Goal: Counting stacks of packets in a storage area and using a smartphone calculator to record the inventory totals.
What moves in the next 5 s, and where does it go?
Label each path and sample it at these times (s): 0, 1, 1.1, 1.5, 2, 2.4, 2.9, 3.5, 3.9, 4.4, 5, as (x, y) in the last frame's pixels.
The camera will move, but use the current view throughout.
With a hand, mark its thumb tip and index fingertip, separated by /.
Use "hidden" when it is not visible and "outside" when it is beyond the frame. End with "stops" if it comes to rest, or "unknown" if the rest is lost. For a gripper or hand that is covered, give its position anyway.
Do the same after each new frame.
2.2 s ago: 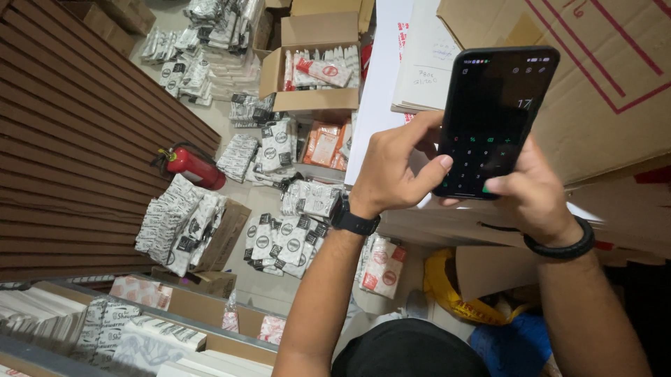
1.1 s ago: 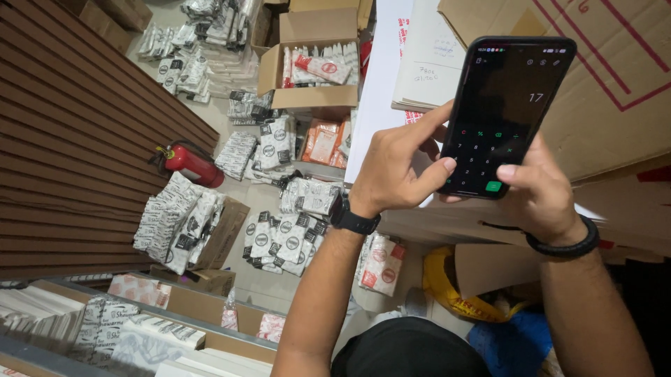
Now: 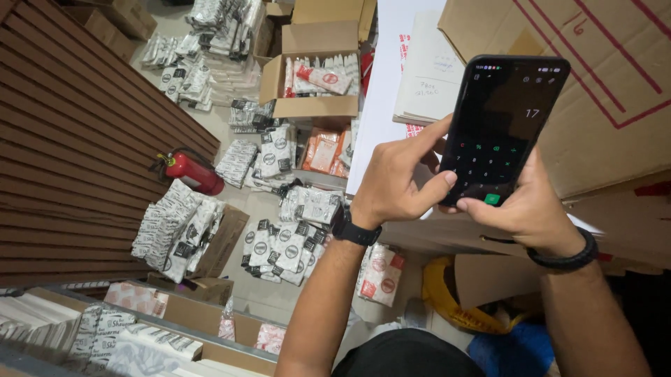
black smartphone: (499, 131) (499, 132) (498, 133) (500, 134) (512, 142) (508, 139) (503, 136) (502, 133) (504, 133) stops
left hand: (447, 175)/(455, 114) (448, 175)/(456, 116) (449, 175)/(456, 116) (449, 175)/(458, 119) (453, 173)/(476, 131) (449, 167)/(468, 122) (444, 163)/(461, 118) stops
right hand: (460, 202)/(490, 128) (461, 203)/(489, 134) (466, 196)/(491, 138) (489, 179)/(482, 139) (503, 162)/(472, 154) (502, 170)/(470, 145) (457, 206)/(462, 151) (469, 190)/(480, 134) (500, 177)/(479, 132) (486, 173)/(466, 157) (486, 192)/(491, 148)

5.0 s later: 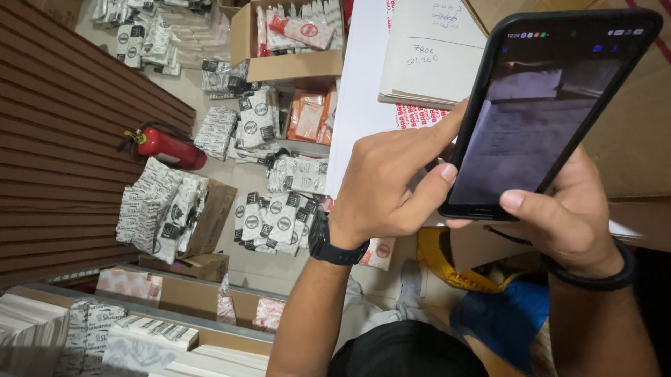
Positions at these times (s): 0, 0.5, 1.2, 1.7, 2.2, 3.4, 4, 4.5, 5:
black smartphone: (537, 118) (535, 118) (524, 124) (523, 126) (534, 128) (524, 125) (527, 124) (531, 127) (532, 129)
left hand: (448, 164)/(470, 106) (443, 164)/(467, 106) (457, 167)/(462, 103) (450, 176)/(465, 104) (464, 191)/(474, 110) (458, 173)/(464, 100) (456, 178)/(464, 106) (459, 188)/(473, 111) (458, 186)/(474, 110)
right hand: (501, 198)/(509, 136) (464, 217)/(512, 121) (493, 203)/(503, 118) (502, 196)/(502, 118) (522, 181)/(501, 117) (469, 219)/(501, 120) (468, 213)/(508, 120) (482, 196)/(509, 127) (484, 203)/(511, 128)

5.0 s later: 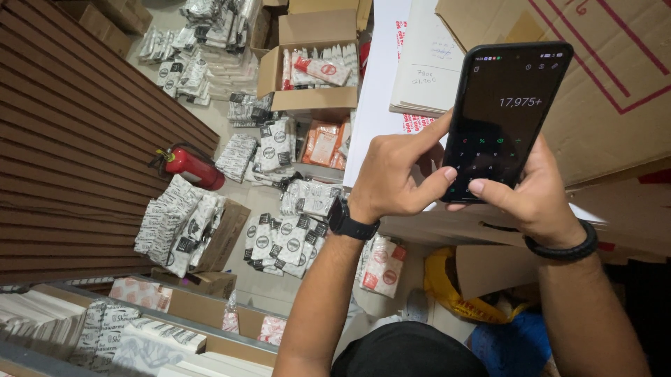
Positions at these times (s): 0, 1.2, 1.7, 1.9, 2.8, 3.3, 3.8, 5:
left hand: (448, 169)/(457, 109) (438, 161)/(453, 110) (436, 159)/(452, 105) (435, 158)/(453, 104) (433, 156)/(454, 101) (433, 156)/(453, 101) (434, 157)/(452, 102) (445, 158)/(453, 105)
right hand: (469, 184)/(488, 127) (459, 194)/(482, 127) (467, 195)/(484, 124) (478, 191)/(483, 124) (494, 198)/(484, 125) (488, 196)/(479, 127) (481, 193)/(482, 127) (463, 189)/(485, 114)

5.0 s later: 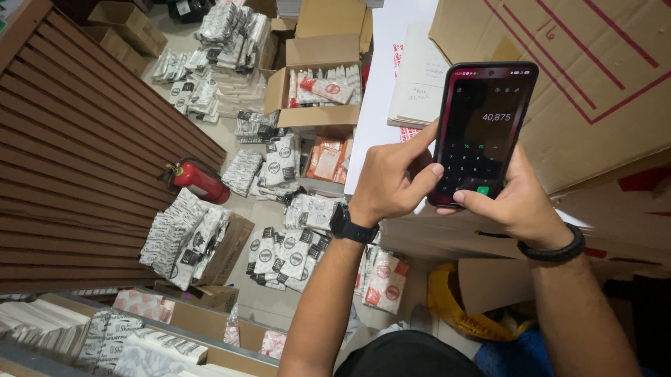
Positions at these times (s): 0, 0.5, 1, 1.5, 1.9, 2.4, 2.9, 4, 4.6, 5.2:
left hand: (437, 166)/(443, 118) (436, 165)/(442, 117) (438, 165)/(441, 119) (437, 166)/(442, 118) (437, 168)/(442, 117) (439, 174)/(444, 115) (455, 177)/(444, 113) (447, 177)/(442, 115) (452, 177)/(443, 114) (435, 180)/(443, 116)
right hand: (454, 194)/(473, 127) (456, 193)/(473, 129) (459, 193)/(473, 131) (493, 162)/(467, 123) (484, 173)/(466, 132) (456, 202)/(476, 130) (484, 195)/(478, 128) (484, 185)/(477, 131) (483, 196)/(477, 128) (477, 196)/(478, 137)

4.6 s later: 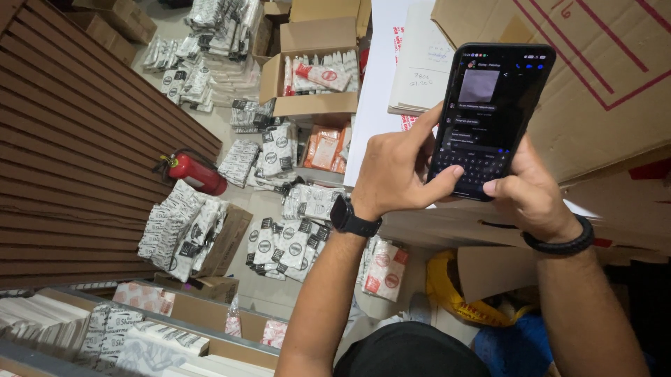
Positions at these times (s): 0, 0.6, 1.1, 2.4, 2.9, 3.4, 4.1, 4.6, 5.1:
left hand: (458, 167)/(449, 100) (440, 170)/(449, 103) (441, 171)/(449, 102) stops
right hand: (490, 186)/(483, 114) (482, 185)/(484, 124) (480, 187)/(486, 125) (498, 168)/(480, 116) (496, 173)/(481, 117) (467, 167)/(478, 126) (461, 188)/(482, 119) (494, 193)/(483, 111) (495, 175)/(485, 115)

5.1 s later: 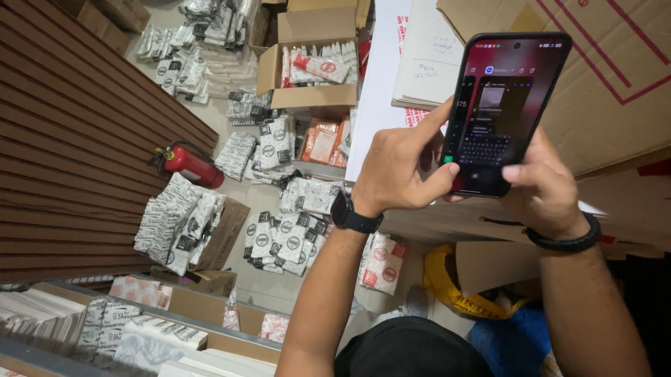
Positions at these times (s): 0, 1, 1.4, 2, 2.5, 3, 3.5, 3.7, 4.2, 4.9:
right hand: (502, 170)/(492, 108) (505, 183)/(488, 119) (511, 164)/(484, 110) (468, 180)/(492, 116) (500, 168)/(489, 109) (514, 147)/(485, 106) (514, 154)/(486, 112) (511, 157)/(486, 110) (508, 162)/(482, 109) (494, 163)/(490, 118)

